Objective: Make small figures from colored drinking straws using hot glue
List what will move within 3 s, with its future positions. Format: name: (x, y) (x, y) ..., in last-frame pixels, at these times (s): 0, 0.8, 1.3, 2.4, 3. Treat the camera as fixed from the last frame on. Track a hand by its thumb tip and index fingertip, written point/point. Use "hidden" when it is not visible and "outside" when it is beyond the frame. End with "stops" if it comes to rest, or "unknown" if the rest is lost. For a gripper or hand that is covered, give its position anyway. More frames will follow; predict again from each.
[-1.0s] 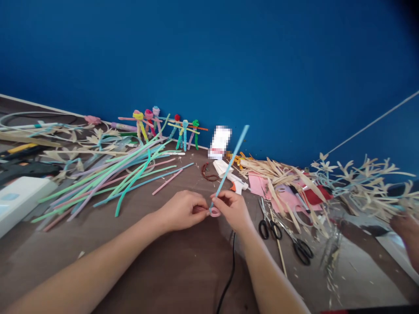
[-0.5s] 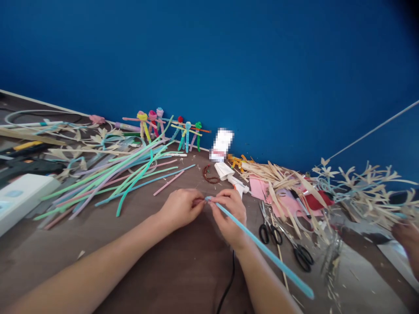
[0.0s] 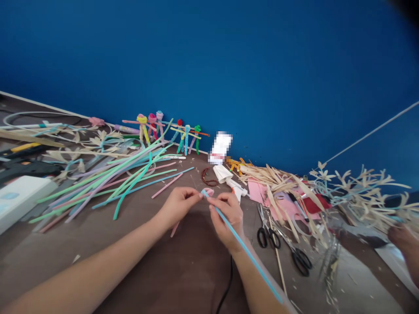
pink pipe-cleaner figure: (199, 197) (190, 204) (189, 204) (203, 215) (200, 214)
light blue pipe cleaner: (241, 243) (238, 229) (234, 207) (244, 202) (245, 207)
left hand: (204, 195)/(201, 203) (202, 191)/(197, 200) (202, 190)/(198, 200) (211, 199)/(208, 216) (205, 196)/(200, 205)
right hand: (214, 208)/(208, 198) (213, 205)/(207, 194) (212, 201)/(211, 198) (216, 204)/(213, 194) (213, 203)/(214, 204)

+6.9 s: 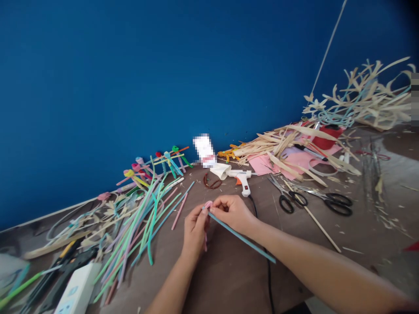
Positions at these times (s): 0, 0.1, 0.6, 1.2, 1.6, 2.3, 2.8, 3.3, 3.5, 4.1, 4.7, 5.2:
pink pipe-cleaner figure: (207, 218) (207, 218) (207, 218) (205, 207) (205, 207) (205, 225) (204, 223) (207, 215) (209, 204) (205, 204) (203, 202) (206, 206)
light blue pipe cleaner: (241, 236) (246, 242) (244, 240) (232, 216) (232, 215) (214, 210) (213, 213) (215, 205) (215, 200) (227, 217) (221, 211) (214, 207)
left hand: (207, 208)/(211, 205) (206, 208)/(211, 206) (207, 206)/(213, 208) (209, 207)/(208, 198) (207, 204)/(208, 203) (206, 210)/(211, 215) (207, 210)/(212, 219) (202, 205)/(205, 203) (206, 213)/(204, 194) (205, 208)/(207, 197) (201, 202)/(208, 206) (203, 204)/(204, 216)
right hand: (211, 209)/(210, 214) (211, 210)/(210, 215) (211, 209)/(210, 213) (214, 209)/(213, 211) (216, 206)/(214, 209) (218, 213)/(218, 212) (220, 215)/(213, 212) (219, 209)/(214, 203) (217, 205)/(215, 199) (213, 211)/(210, 201) (214, 210)/(216, 200) (214, 212)/(213, 201)

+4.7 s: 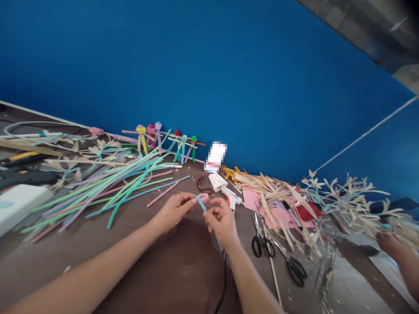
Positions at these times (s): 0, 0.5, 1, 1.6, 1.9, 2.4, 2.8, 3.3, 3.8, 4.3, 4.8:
pink pipe-cleaner figure: (198, 200) (198, 205) (194, 211) (202, 208) (202, 206) (201, 204) (200, 205) (197, 207) (191, 212) (185, 220) (203, 205)
light blue pipe cleaner: (209, 218) (203, 211) (200, 211) (207, 205) (203, 207) (203, 210) (202, 207) (202, 208) (200, 211) (198, 213) (204, 206)
left hand: (199, 199)/(200, 206) (200, 202)/(193, 213) (201, 205)/(194, 216) (195, 211)/(202, 192) (198, 214)/(202, 199) (197, 207)/(204, 201) (200, 208)/(204, 203) (201, 206)/(204, 210) (199, 209)/(198, 215) (199, 211)/(194, 223) (199, 214)/(202, 195)
right hand: (204, 213)/(209, 205) (203, 215)/(205, 205) (200, 218)/(198, 210) (207, 209)/(207, 205) (203, 210)/(205, 210) (201, 214)/(202, 207) (202, 213)/(204, 211) (202, 215)/(206, 215) (200, 218)/(204, 216) (199, 220)/(198, 209) (204, 211)/(206, 206)

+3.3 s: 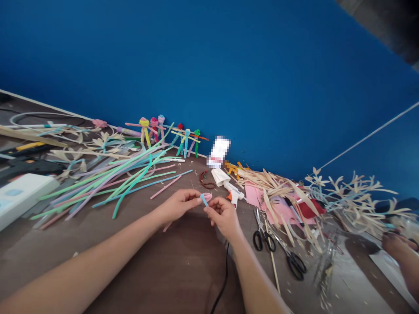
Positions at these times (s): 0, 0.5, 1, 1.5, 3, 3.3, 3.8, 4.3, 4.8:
pink pipe-cleaner figure: (200, 201) (194, 205) (189, 212) (206, 199) (201, 200) (200, 200) (201, 200) (202, 202) (204, 204)
light blue pipe cleaner: (205, 201) (203, 204) (201, 206) (207, 200) (203, 201) (202, 201) (200, 200) (207, 209) (208, 211)
left hand: (204, 199)/(206, 204) (202, 202)/(201, 209) (202, 205)/(197, 216) (202, 207)/(205, 189) (205, 199)/(196, 210) (205, 201)/(201, 205) (204, 205)/(205, 198) (203, 207)/(206, 199) (205, 212)/(209, 203)
right hand: (205, 208)/(209, 209) (203, 211)/(207, 209) (202, 213)/(201, 203) (207, 204)/(209, 200) (207, 206)/(205, 196) (206, 207)/(203, 198) (206, 207)/(203, 200) (214, 201)/(208, 203) (214, 205)/(208, 211)

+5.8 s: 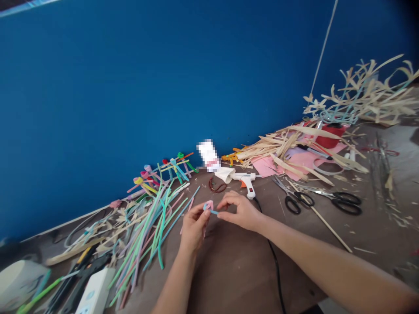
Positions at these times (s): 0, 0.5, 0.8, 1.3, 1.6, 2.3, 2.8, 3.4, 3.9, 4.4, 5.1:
pink pipe-cleaner figure: (208, 210) (210, 216) (210, 217) (211, 228) (213, 224) (213, 206) (211, 214) (210, 228) (209, 232) (212, 223) (214, 210)
light blue pipe cleaner: (212, 211) (214, 212) (214, 213) (216, 216) (217, 206) (213, 207) (215, 208) (214, 210) (214, 213) (219, 205) (215, 210)
left hand: (210, 210)/(210, 203) (211, 212)/(215, 207) (211, 211)/(215, 211) (213, 210)/(217, 221) (208, 205)/(215, 204) (212, 213)/(213, 202) (216, 211)/(220, 206) (214, 213)/(220, 214) (213, 216)/(219, 222) (207, 207)/(215, 207) (216, 215)/(218, 203)
right hand: (219, 213)/(219, 212) (221, 212)/(218, 213) (221, 213)/(218, 212) (220, 214)/(215, 211) (222, 205)/(220, 205) (221, 211)/(216, 205) (221, 210)/(223, 211) (222, 211)/(222, 211) (221, 214)/(216, 208) (222, 205)/(222, 204) (219, 213)/(220, 209)

